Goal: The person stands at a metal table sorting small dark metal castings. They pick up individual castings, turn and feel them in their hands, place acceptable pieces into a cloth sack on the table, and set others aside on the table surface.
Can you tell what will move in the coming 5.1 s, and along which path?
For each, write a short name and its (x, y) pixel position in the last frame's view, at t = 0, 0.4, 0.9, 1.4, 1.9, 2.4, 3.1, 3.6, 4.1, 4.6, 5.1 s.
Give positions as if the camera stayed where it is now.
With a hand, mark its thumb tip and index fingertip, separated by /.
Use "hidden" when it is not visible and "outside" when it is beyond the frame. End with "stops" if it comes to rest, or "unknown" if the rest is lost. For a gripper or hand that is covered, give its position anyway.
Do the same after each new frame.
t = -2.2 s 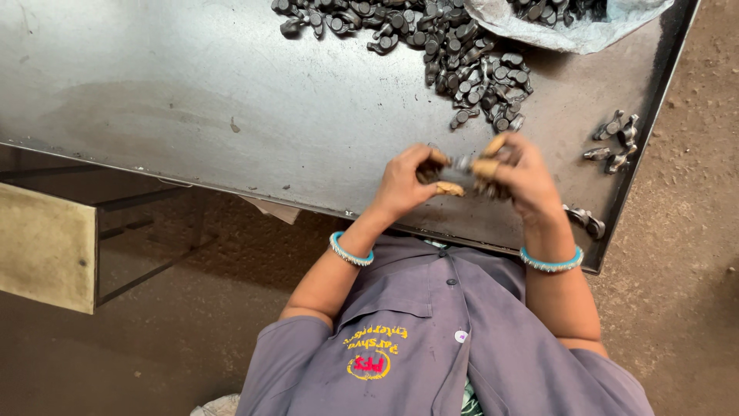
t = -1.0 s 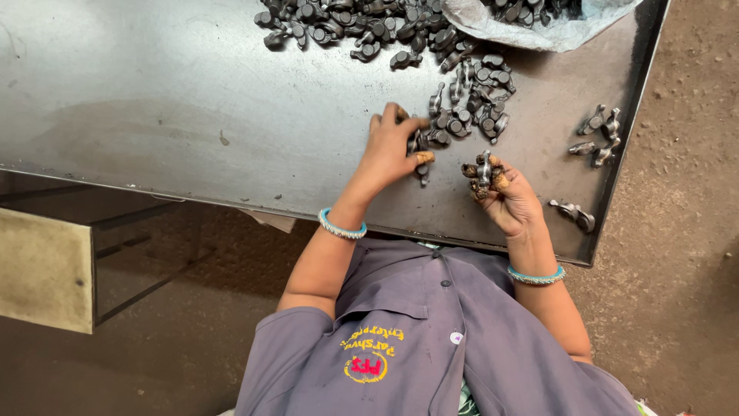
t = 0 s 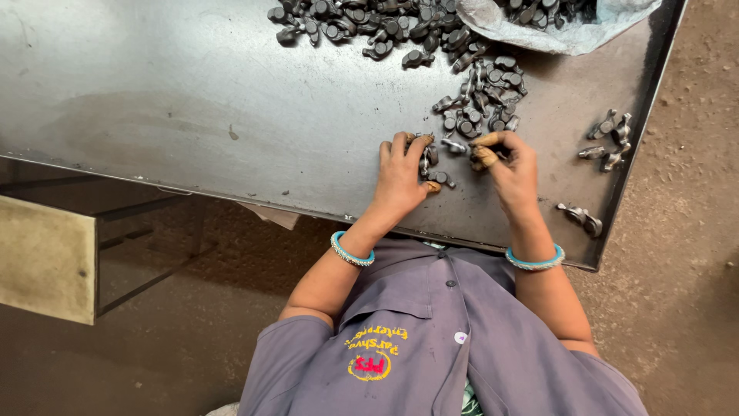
small dark metal casting: (442, 178) (442, 178) (442, 178) (442, 178) (455, 173) (477, 192) hidden hidden hidden hidden hidden
small dark metal casting: (456, 146) (454, 147) (480, 167) (519, 97) hidden hidden hidden hidden hidden hidden hidden
small dark metal casting: hidden hidden hidden hidden hidden hidden (442, 169) (500, 174) (476, 202) hidden hidden
small dark metal casting: hidden hidden hidden hidden hidden hidden hidden (445, 173) (445, 173) (448, 175) (480, 181)
right hand: (476, 149)/(477, 140) (461, 165)/(456, 129) (485, 174)/(483, 164) (521, 142)/(533, 103) (452, 178)/(463, 161) (483, 189)/(475, 178) (446, 178)/(438, 154) (511, 174)/(505, 161) (471, 202)/(474, 188) (457, 178)/(461, 171) (488, 168)/(493, 151)

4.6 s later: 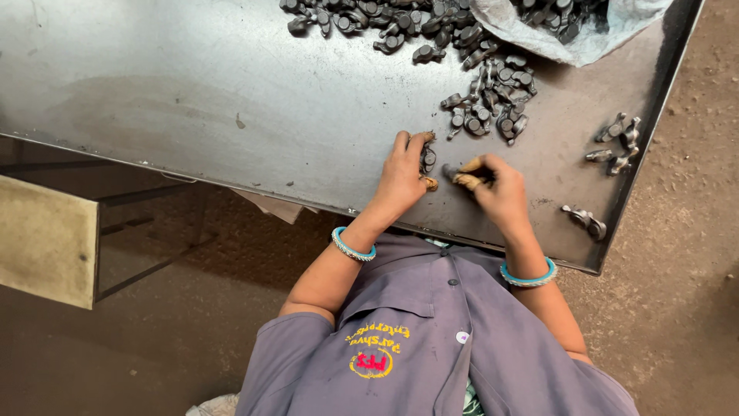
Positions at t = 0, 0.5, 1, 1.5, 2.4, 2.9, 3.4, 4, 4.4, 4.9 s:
small dark metal casting: (453, 173) (485, 180) hidden hidden hidden hidden hidden hidden hidden hidden
small dark metal casting: (428, 158) (429, 164) (422, 168) (437, 179) (407, 172) (419, 175) (421, 184) hidden hidden hidden
small dark metal casting: hidden hidden (457, 125) (454, 169) (446, 152) (493, 156) (476, 185) hidden hidden hidden
small dark metal casting: hidden hidden hidden hidden hidden (447, 177) (447, 177) (452, 174) (478, 178) (473, 183)
left hand: (427, 178)/(428, 136) (444, 176)/(429, 148) (434, 153)/(428, 152) (444, 149)/(442, 154) (408, 141)/(404, 158) (424, 147)/(414, 164) (435, 159)/(427, 167) (440, 159)/(434, 157) (464, 195)/(460, 172) (457, 187)/(454, 180)
right hand: (462, 177)/(465, 170) (494, 168)/(499, 150) (456, 151)/(457, 117) (463, 178)/(467, 159) (440, 168)/(446, 139) (505, 149)/(504, 141) (479, 187)/(475, 176) (462, 181)/(464, 164) (489, 182)/(495, 162) (482, 185)/(480, 177)

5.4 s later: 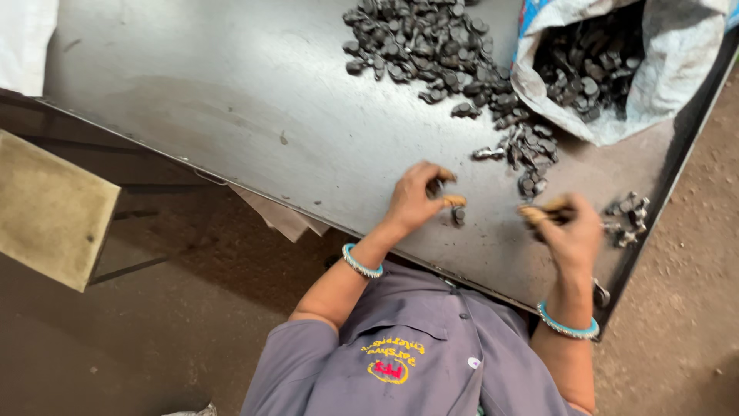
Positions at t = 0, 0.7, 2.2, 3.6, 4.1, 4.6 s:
pile of dark metal castings: (439, 58) (447, 46) (458, 116) (444, 171) stops
left hand: (461, 202)/(449, 180) (405, 68)/outside (467, 16)/(467, 6) (479, 148)/(479, 127) outside (497, 121)/(487, 73)
right hand: (527, 209)/(545, 214) (544, 269)/(554, 262) (528, 279)/(537, 275) (524, 273)/(534, 269) (526, 274)/(537, 270) (532, 199)/(555, 184)

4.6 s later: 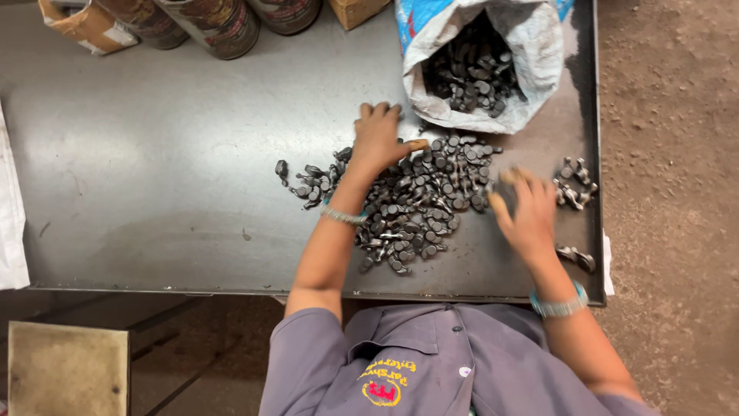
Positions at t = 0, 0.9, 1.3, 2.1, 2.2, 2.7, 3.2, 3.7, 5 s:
pile of dark metal castings: (410, 196) (390, 190) (397, 197) (398, 182) stops
small dark metal casting: hidden hidden hidden (476, 245) (477, 246) (493, 247) (482, 268) hidden hidden
small dark metal casting: hidden hidden hidden hidden hidden hidden hidden (456, 232) (476, 198)
left hand: (428, 143)/(403, 107) (443, 239)/(439, 215) (415, 282)/(373, 228) (416, 244)/(388, 192) (420, 237)/(392, 201) (435, 269)/(428, 246) (435, 273)/(420, 253) (434, 264)/(417, 248) (430, 266)/(421, 249)
right hand: (492, 197)/(505, 175) (465, 232)/(461, 218) (465, 267)/(471, 234) (472, 260)/(485, 238) (474, 260)/(482, 238) (500, 242)/(495, 236) (481, 262)/(478, 249) (468, 242)/(463, 228) (481, 231)/(483, 209)

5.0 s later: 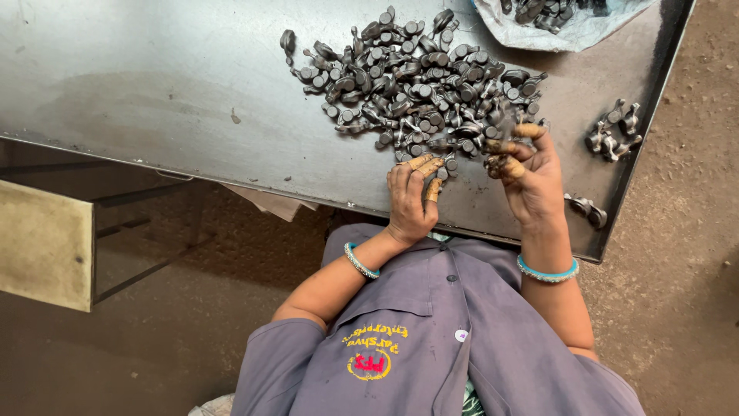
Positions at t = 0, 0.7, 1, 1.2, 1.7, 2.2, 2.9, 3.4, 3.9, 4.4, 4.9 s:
small dark metal casting: hidden hidden hidden hidden (475, 142) (500, 172) hidden hidden hidden hidden hidden
small dark metal casting: hidden hidden hidden hidden hidden hidden (479, 153) (483, 173) (484, 195) hidden hidden
small dark metal casting: hidden hidden hidden hidden hidden hidden hidden hidden (454, 176) (454, 174) (475, 177)
left hand: (429, 193)/(425, 173) (432, 186)/(426, 172) (432, 188)/(427, 171) (432, 189)/(427, 173) (432, 187)/(426, 172) (433, 187)/(425, 172) (431, 188)/(425, 171) (433, 186)/(426, 172) (433, 188)/(425, 173) (431, 186)/(426, 172) (454, 193)/(453, 170)
right hand: (497, 165)/(506, 141) (501, 178)/(496, 165) (497, 179)/(485, 168) (487, 178)/(478, 166) (472, 146)/(477, 134) (511, 170)/(508, 159) (467, 165)/(481, 137) (479, 182)/(481, 163) (482, 205)/(471, 189) (450, 189)/(458, 160) (483, 191)/(491, 167)

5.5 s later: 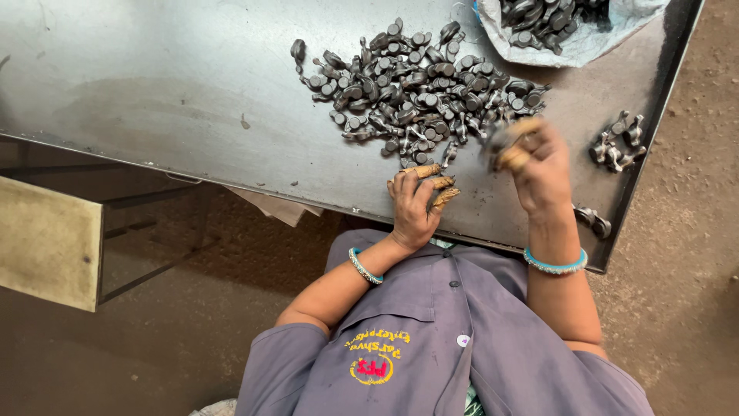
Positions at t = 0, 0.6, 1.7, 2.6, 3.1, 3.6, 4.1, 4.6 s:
small dark metal casting: (449, 154) (483, 168) hidden hidden hidden hidden hidden hidden
small dark metal casting: hidden hidden (443, 190) (474, 214) hidden hidden hidden hidden
small dark metal casting: hidden hidden hidden (456, 180) (456, 181) (471, 187) (526, 91) hidden
small dark metal casting: hidden hidden hidden (402, 151) (402, 151) (402, 151) (403, 149) (429, 168)
left hand: (451, 198)/(442, 180) (440, 198)/(433, 175) (417, 181)/(415, 150) (441, 190)/(429, 167) (431, 185)/(430, 164) (455, 188)/(460, 173) (413, 167)/(400, 146) (434, 180)/(429, 159)
right hand: (501, 162)/(513, 141) (470, 179)/(490, 157) (452, 197)/(440, 184) (477, 218)/(469, 202) (471, 178)/(472, 164) (490, 190)/(481, 180) (502, 163)/(517, 136) (482, 163)/(488, 156)

